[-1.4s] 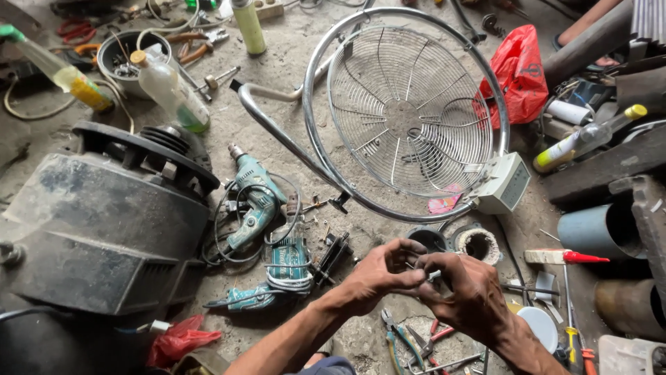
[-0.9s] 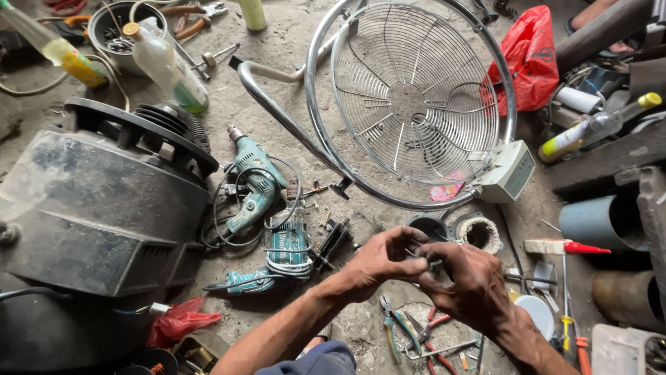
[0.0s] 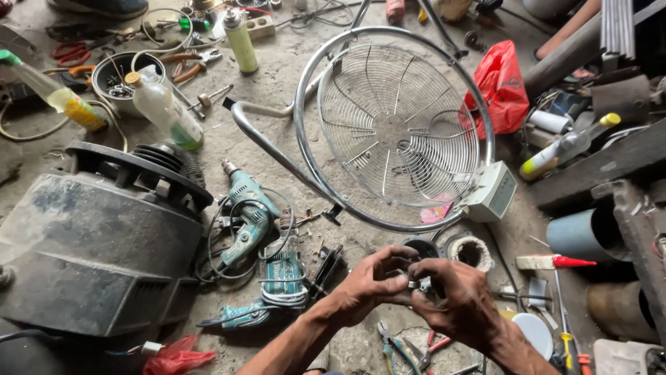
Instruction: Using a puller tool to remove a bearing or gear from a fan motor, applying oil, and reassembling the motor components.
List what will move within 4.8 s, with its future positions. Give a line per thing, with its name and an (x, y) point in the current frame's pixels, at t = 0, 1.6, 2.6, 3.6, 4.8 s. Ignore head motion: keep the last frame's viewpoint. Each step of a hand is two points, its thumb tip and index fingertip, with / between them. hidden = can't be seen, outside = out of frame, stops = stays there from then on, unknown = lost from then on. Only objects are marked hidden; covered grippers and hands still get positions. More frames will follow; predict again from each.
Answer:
small round metal bearing: (415, 282) (371, 261) hidden (603, 314) (427, 356)
thin metal rod tool: hidden (488, 372) (522, 325) (595, 320) (490, 283)
left hand: (405, 281)/(414, 258) (371, 262)/(369, 265) (390, 233)/(410, 235) (576, 320)/(575, 271) (425, 361)/(415, 325)
right hand: (416, 289)/(419, 270) outside (536, 334)/(539, 323) (596, 316)/(591, 277) (495, 318)/(490, 305)

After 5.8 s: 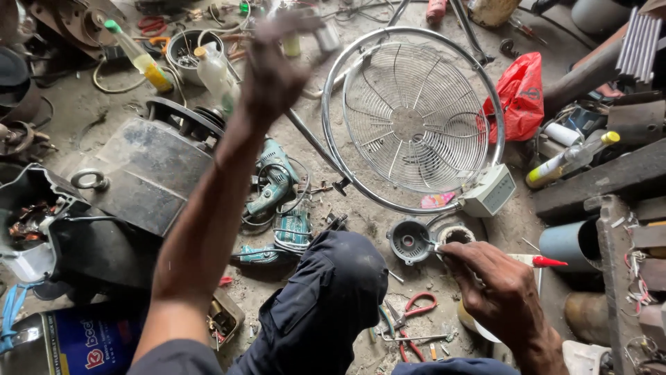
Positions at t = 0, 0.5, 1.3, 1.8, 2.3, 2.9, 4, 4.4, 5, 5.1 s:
small round metal bearing: (327, 40) (353, 258) (354, 263) stops
left hand: (353, 84)/(339, 55) (360, 271)/(356, 247) (341, 299)/(333, 244) (327, 287)/(327, 256) (323, 275)/(313, 268) (324, 256)/(329, 238) (374, 259)/(378, 242) (362, 291)/(362, 237) (362, 282)/(362, 248) (363, 281)/(362, 249)

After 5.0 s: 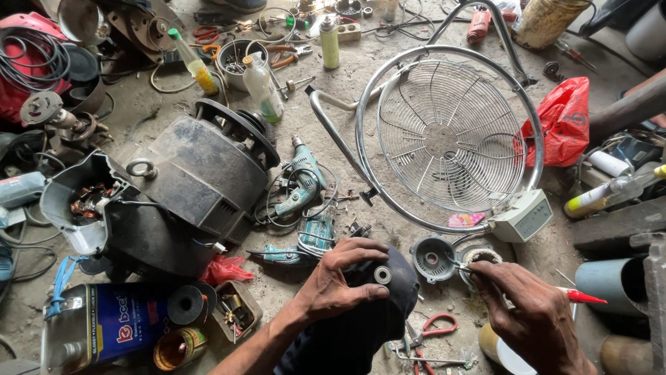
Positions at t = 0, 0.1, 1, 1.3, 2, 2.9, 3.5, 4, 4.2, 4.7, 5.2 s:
small round metal bearing: (382, 275) (382, 275) (383, 273) (383, 274) (383, 274) (387, 275) (395, 279) (393, 280) stops
thin metal rod tool: (462, 267) (461, 267) (457, 261) (456, 260) (453, 257) (455, 255) (458, 259) (456, 258) (453, 257) stops
left hand: (386, 293)/(388, 260) (387, 293)/(388, 261) (389, 293)/(390, 262) (391, 293)/(391, 260) (390, 292)/(389, 266) (395, 295)/(396, 266) (401, 298)/(402, 269) (400, 298)/(400, 270) (399, 301)/(402, 269) (395, 297)/(397, 270) (396, 296)/(394, 267)
right hand: (474, 280)/(472, 269) (474, 280)/(471, 268) (475, 277)/(471, 268) (476, 279)/(471, 267) (472, 277)/(467, 265) (473, 278)/(467, 266) (471, 280)/(466, 266) (469, 280)/(462, 266) (468, 279)/(460, 264) (461, 275)/(455, 259) (463, 276)/(456, 260)

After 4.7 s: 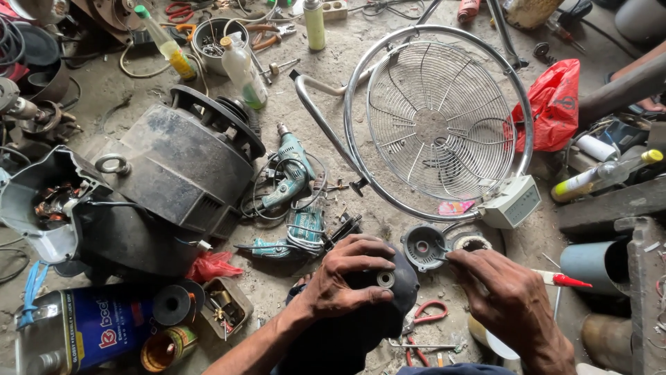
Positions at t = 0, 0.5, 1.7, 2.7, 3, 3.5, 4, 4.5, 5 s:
small round metal bearing: (385, 279) (384, 279) (385, 280) (385, 280) (384, 282) (382, 286) (378, 288) (374, 290) (370, 293)
left hand: (391, 297)/(392, 269) (392, 296)/(389, 266) (376, 314)/(372, 246) (377, 316)/(374, 247) (385, 303)/(386, 264) (389, 304)/(386, 270) (394, 292)/(393, 282) (396, 287)/(381, 289) (361, 337)/(369, 253)

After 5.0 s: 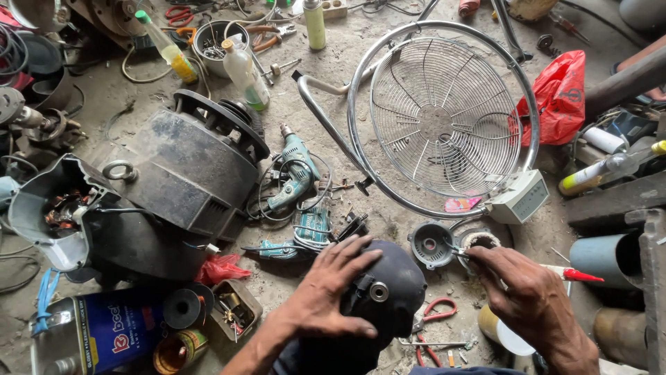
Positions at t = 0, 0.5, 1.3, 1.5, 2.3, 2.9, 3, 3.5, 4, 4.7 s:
small round metal bearing: (379, 292) (379, 292) (380, 287) (392, 279) stops
thin metal rod tool: (458, 250) (463, 248) (476, 246) (485, 243) (462, 249) stops
left hand: (371, 334)/(377, 251) (386, 316)/(385, 259) (389, 303)/(384, 277) (401, 296)/(393, 270) (402, 302)/(398, 269) stops
right hand: (478, 268)/(468, 252) (479, 269)/(470, 251) (492, 265)/(486, 246) (501, 264)/(495, 244) (488, 267)/(481, 248) (488, 265)/(481, 247) (487, 265)/(480, 247) (487, 264)/(477, 247) (485, 265)/(476, 247) (495, 257)/(489, 236)

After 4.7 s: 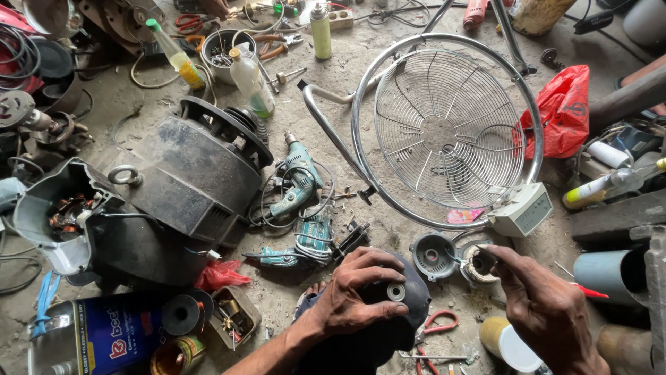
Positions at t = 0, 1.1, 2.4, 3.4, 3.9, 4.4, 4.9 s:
small round metal bearing: (395, 292) (395, 291) (395, 290) (394, 294) (393, 281) (443, 273) (490, 264)
left hand: (405, 310)/(403, 281) (405, 310)/(404, 276) (403, 311)/(401, 281) (403, 325)/(397, 275) (409, 296)/(410, 264) (479, 251)/(487, 240) (484, 269)/(495, 239)
right hand: (499, 270)/(492, 248) (492, 272)/(482, 251) (485, 273)/(478, 252) (492, 278)/(484, 258) (489, 278)/(481, 259) (522, 276)/(535, 261) (486, 275)/(497, 251)

